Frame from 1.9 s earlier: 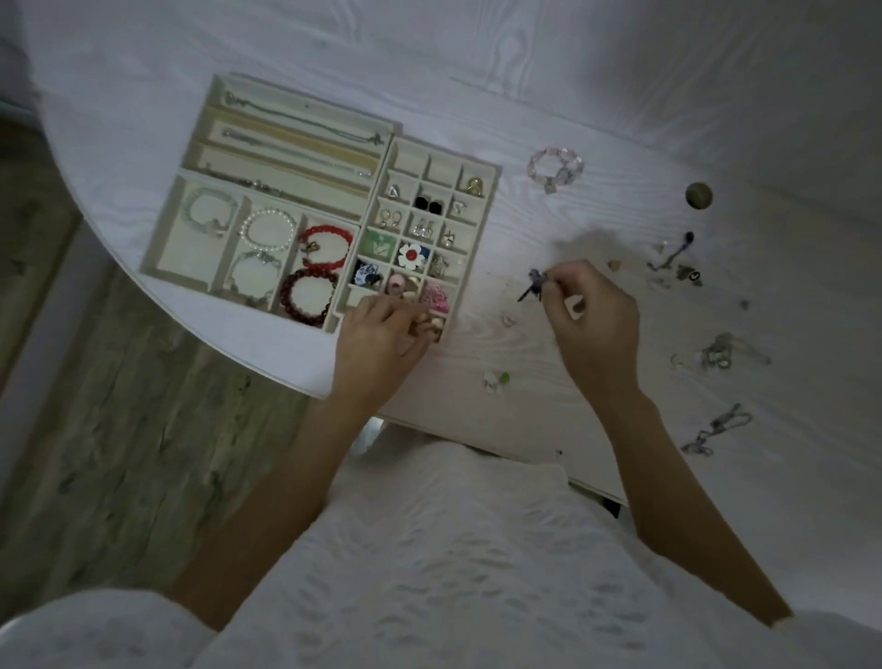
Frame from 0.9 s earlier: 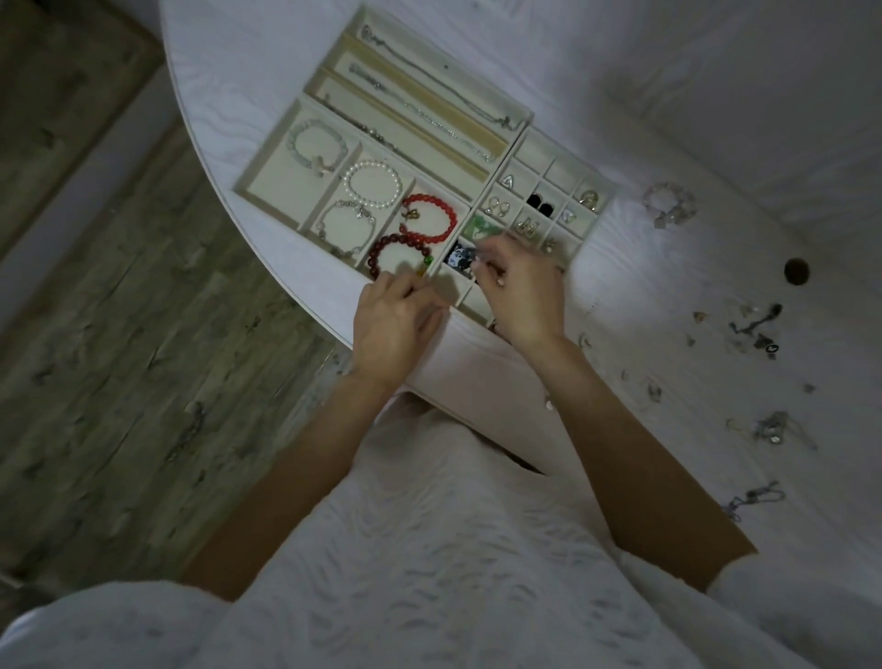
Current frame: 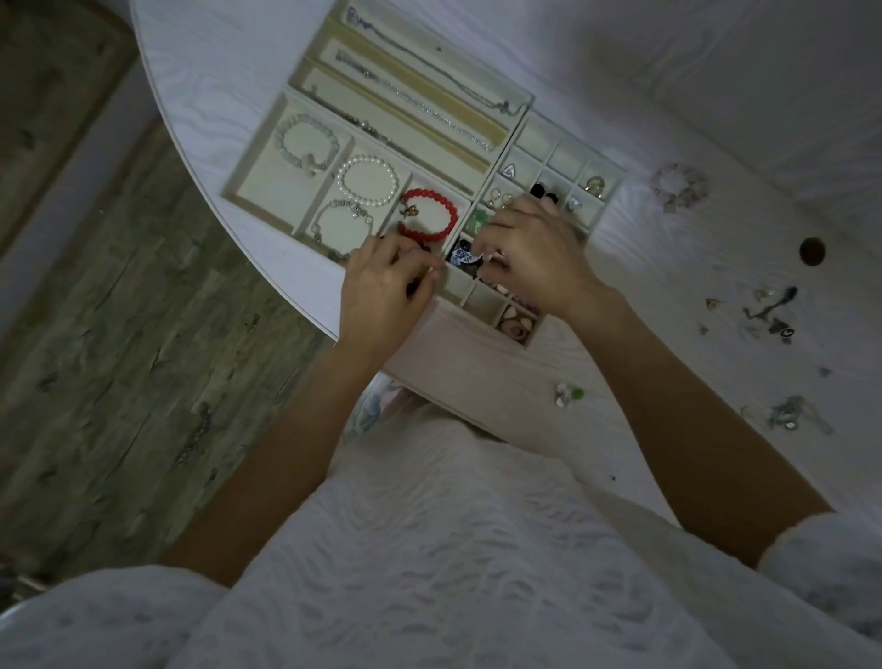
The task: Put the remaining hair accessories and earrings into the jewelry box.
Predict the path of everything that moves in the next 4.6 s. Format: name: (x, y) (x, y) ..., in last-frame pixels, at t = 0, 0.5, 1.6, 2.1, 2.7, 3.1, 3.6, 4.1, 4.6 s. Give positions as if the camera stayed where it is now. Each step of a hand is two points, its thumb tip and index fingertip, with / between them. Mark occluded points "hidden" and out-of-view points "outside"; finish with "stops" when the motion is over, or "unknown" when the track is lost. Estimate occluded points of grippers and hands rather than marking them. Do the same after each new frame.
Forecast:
silver pearl earring: (762, 294) (762, 294) (762, 294) (762, 294) (762, 294) (762, 294) (762, 294) (743, 298) (723, 303)
left hand: (432, 269)/(429, 265) (433, 267)/(432, 250) (438, 264)/(443, 259) (438, 268)/(451, 249) (595, 290)/(568, 291) (771, 333)/(760, 314) (740, 344)/(723, 337) (751, 296)/(745, 288) (723, 311)/(716, 293)
right hand: (477, 265)/(477, 249) (466, 264)/(465, 261) (474, 254)/(481, 262) (489, 269)/(484, 261) (617, 322)/(608, 310) (807, 358)/(812, 336) (786, 328)/(782, 321) (801, 319)/(793, 311) (744, 308)/(739, 301)

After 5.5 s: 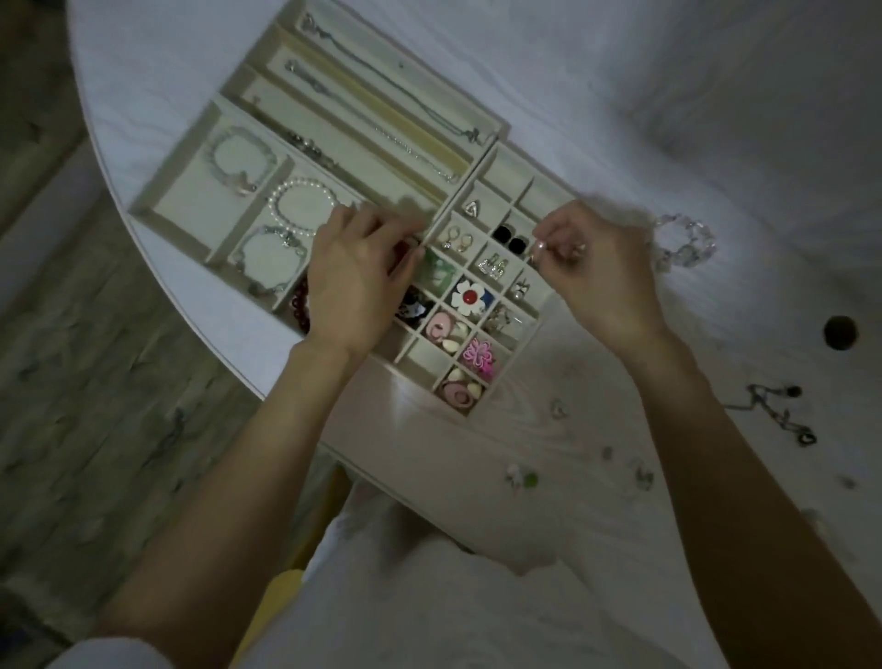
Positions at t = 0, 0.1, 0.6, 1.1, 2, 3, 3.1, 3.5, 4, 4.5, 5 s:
silver pearl earring: (539, 248) (547, 273) (554, 287) (530, 300) (528, 298) (526, 300) (526, 300) (526, 300) (531, 294) (538, 300) (526, 296)
right hand: (538, 250)/(533, 236) (545, 278)/(541, 265) (552, 286)/(551, 275) (570, 300)/(559, 286) (559, 287)/(554, 291) (557, 289)/(555, 293) (554, 288)/(553, 294) (553, 283)/(542, 296) (548, 287)/(542, 286) (547, 294)/(534, 289) (547, 290)/(539, 293)

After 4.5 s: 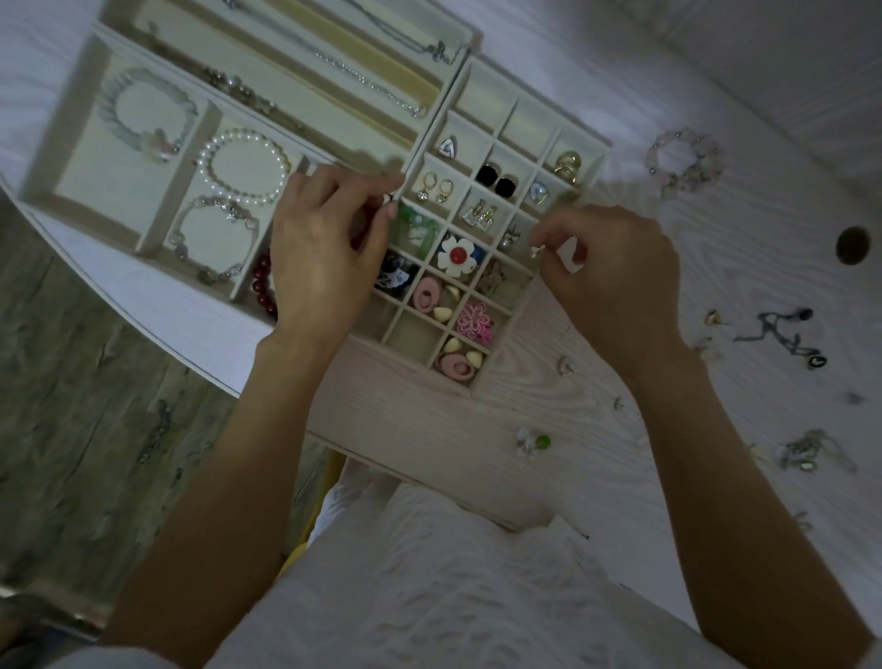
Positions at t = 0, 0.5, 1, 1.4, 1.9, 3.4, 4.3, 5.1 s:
silver pearl earring: (536, 251) (521, 247) stops
silver triangular earring: (565, 364) (565, 364) (565, 364) (565, 364) (565, 364) (581, 359) (559, 197) (554, 202)
left hand: (388, 197)/(388, 176) (388, 197)/(388, 175) (390, 196)/(391, 173) (389, 195)/(389, 172) (389, 194)/(387, 174) (554, 344)/(554, 327) (385, 209)/(376, 194) (383, 206)/(374, 189)
right hand: (546, 243)/(531, 239) (543, 237)/(535, 242) (541, 236)/(545, 243) (536, 235)/(538, 240) (577, 229)/(578, 222) (586, 358)/(590, 359) (609, 183)/(582, 179) (583, 205)/(568, 195)

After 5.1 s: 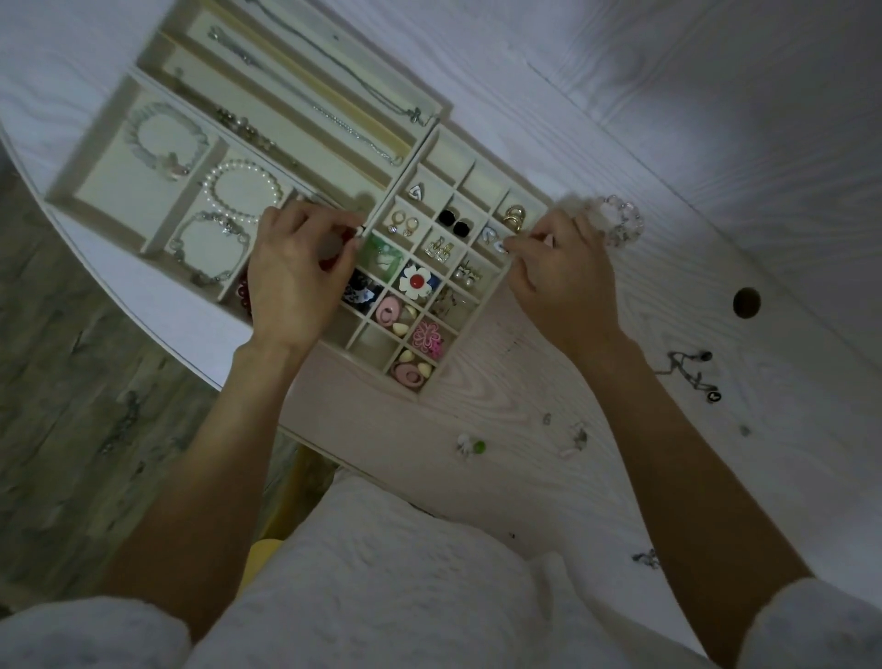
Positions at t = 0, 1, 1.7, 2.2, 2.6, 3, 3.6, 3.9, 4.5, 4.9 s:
small stud earring: (613, 380) (613, 380) (613, 380) (613, 380) (613, 380) (600, 385) (585, 400) (591, 379) (584, 374) (565, 364)
left hand: (356, 236)/(350, 221) (356, 236)/(355, 218) (357, 236)/(355, 217) (459, 304)/(453, 281) (451, 334)/(477, 302) (449, 330)/(476, 304) (446, 330)/(471, 309) (449, 332)/(476, 307) (455, 338)/(480, 310) (466, 324)/(471, 304)
right hand: (522, 251)/(513, 240) (530, 281)/(510, 257) (515, 253)/(493, 244) (618, 352)/(624, 317) (598, 420)/(607, 384) (590, 384)/(593, 369) (586, 368)/(586, 370) (592, 393)/(592, 380) (585, 370)/(584, 367) (567, 355)/(571, 362)

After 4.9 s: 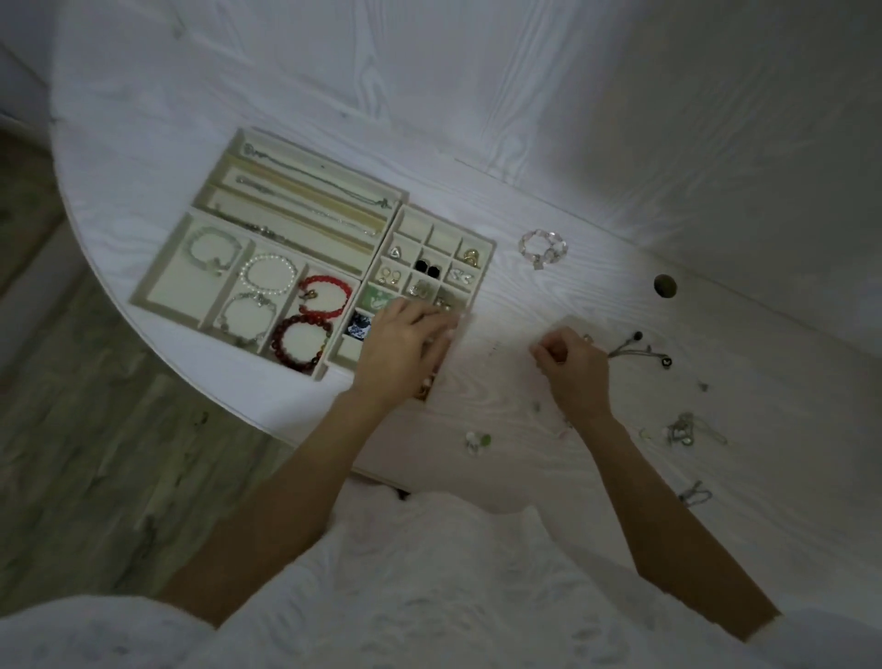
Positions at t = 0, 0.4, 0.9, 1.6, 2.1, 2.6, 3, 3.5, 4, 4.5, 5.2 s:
small stud earring: (532, 348) (450, 291) (445, 238) stops
small silver earring: (568, 418) (568, 418) (568, 418) (568, 418) (568, 418) (568, 418) (568, 418) (568, 418) (568, 418) (568, 418) (540, 405)
left hand: (448, 328)/(450, 317) (325, 299)/(330, 287) (355, 307)/(352, 290) (353, 307)/(350, 291) (353, 307)/(351, 290) (354, 307)/(351, 290) (353, 306)/(351, 289) (354, 305)/(352, 289) (371, 298)/(367, 287) (437, 364)/(441, 335) (435, 359)/(443, 336)
right hand: (534, 345)/(539, 350) (465, 301)/(452, 288) (448, 239)/(441, 238) (445, 234)/(445, 240) (448, 234)/(443, 237) (453, 233)/(446, 240) (452, 236)/(444, 236) (455, 237)/(450, 239) (498, 261)/(490, 251) (559, 430)/(583, 397) (553, 416)/(546, 401)

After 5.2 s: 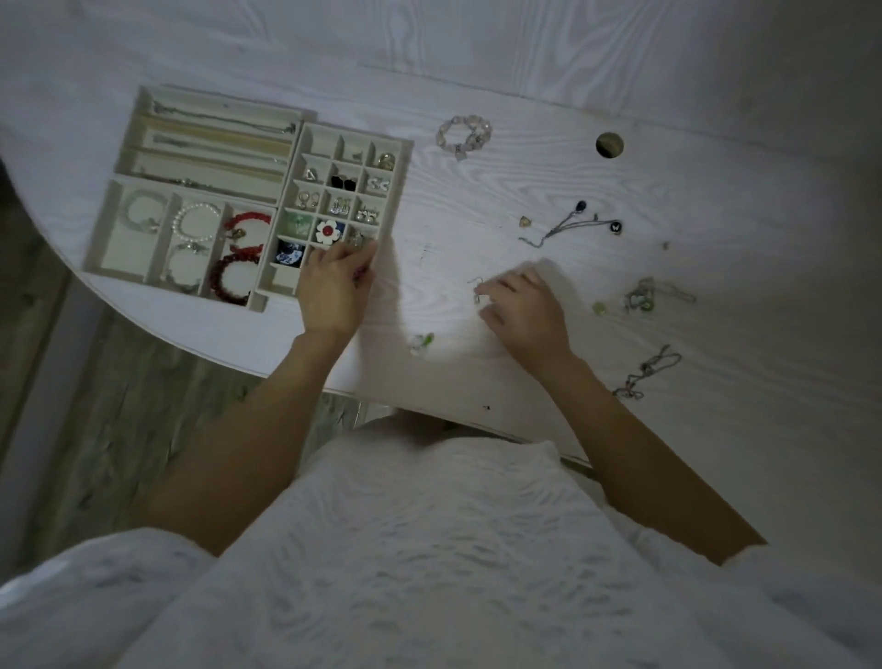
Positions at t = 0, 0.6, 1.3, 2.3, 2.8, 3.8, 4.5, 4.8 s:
small silver earring: (478, 297) (479, 292) (490, 262) (327, 131) (316, 148) stops
left hand: (363, 270)/(369, 246) (358, 269)/(368, 247) (365, 264)/(369, 249) (279, 238)/(270, 224) stops
right hand: (491, 305)/(485, 291) (496, 304)/(487, 297) (488, 263)/(484, 260) (329, 125)/(326, 124) (314, 142)/(320, 140) (315, 130)/(317, 132) (307, 132)/(315, 130) (313, 125)/(319, 125)

